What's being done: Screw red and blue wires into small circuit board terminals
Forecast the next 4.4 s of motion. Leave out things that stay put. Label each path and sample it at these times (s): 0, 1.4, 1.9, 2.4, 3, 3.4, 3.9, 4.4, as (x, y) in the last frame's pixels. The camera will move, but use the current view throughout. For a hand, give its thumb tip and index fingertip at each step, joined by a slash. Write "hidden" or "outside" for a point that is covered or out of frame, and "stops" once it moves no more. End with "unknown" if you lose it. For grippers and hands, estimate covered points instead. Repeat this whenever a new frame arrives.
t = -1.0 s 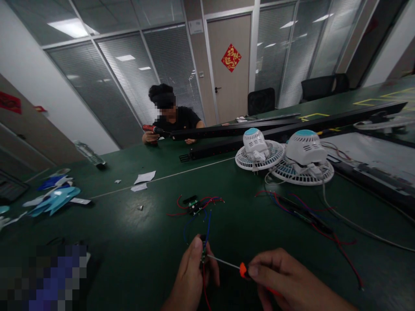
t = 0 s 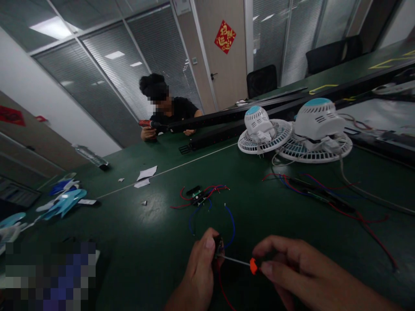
orange and black screwdriver: (257, 268) hidden hidden (271, 255) (270, 251) stops
small circuit board with red and blue wires: (219, 250) (221, 236) (221, 235) (222, 235) stops
left hand: (215, 236)/(226, 255) (226, 240)/(226, 237) (226, 240)/(227, 239) (226, 240)/(229, 237) (226, 241)/(228, 239) (226, 240)/(227, 238) (227, 243)/(229, 242) (227, 244)/(229, 242)

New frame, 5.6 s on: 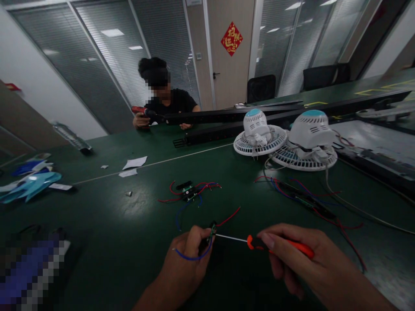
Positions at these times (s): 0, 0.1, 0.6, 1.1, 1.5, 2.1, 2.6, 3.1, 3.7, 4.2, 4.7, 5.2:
right hand: (264, 238)/(262, 257) (265, 237)/(261, 254) (266, 242)/(259, 253) (266, 248)/(257, 252) (267, 251)/(257, 254) (266, 251)/(255, 251) (259, 244)/(251, 243) (273, 232)/(270, 269) (267, 240)/(260, 246) (267, 240)/(262, 245) (269, 244)/(264, 243) (267, 244)/(263, 243)

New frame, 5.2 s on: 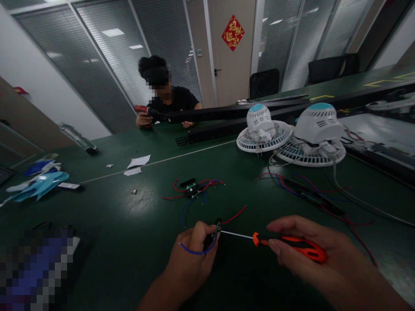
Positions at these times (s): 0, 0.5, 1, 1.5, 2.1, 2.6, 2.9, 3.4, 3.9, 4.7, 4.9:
right hand: (273, 241)/(269, 239) (273, 242)/(270, 242) (279, 235)/(268, 236) (276, 238)/(271, 232) (274, 236)/(268, 229) (276, 240)/(271, 232) (272, 239)/(269, 233) (281, 229)/(280, 260) (278, 234)/(268, 236) (276, 236)/(270, 230) (275, 235)/(270, 228)

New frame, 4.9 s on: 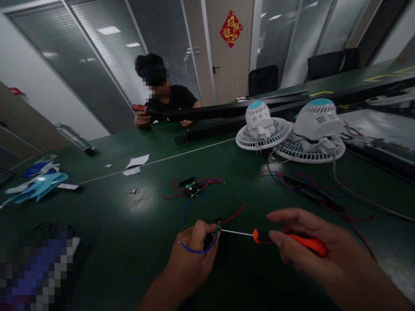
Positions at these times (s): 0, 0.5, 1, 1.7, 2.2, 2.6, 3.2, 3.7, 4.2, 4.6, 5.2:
right hand: (275, 232)/(269, 226) (276, 234)/(270, 227) (283, 222)/(265, 223) (276, 233)/(267, 221) (275, 233)/(268, 221) (274, 232)/(268, 222) (274, 232)/(268, 222) (276, 236)/(271, 222) (289, 225)/(267, 230) (276, 232)/(264, 222) (275, 236)/(267, 223)

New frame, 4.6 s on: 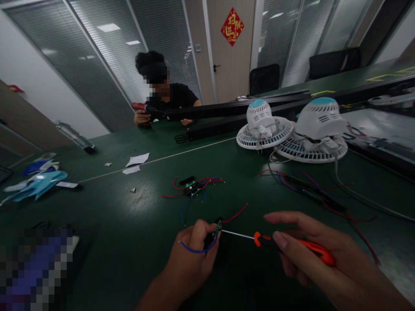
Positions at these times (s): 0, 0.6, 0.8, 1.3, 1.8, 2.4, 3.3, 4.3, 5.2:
right hand: (277, 232)/(265, 222) (276, 236)/(269, 223) (277, 235)/(270, 222) (278, 238)/(272, 223) (278, 239)/(271, 223) (277, 241)/(269, 229) (279, 237)/(271, 224) (276, 242)/(269, 230) (279, 238)/(272, 225)

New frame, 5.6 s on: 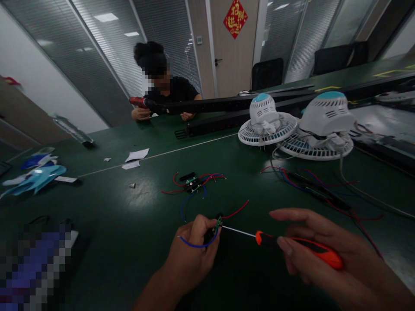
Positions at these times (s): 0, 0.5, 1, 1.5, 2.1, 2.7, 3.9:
right hand: (285, 237)/(276, 222) (284, 240)/(275, 223) (283, 239)/(275, 223) (283, 241)/(275, 223) (289, 230)/(271, 225) (285, 237)/(274, 226) (284, 244)/(276, 227)

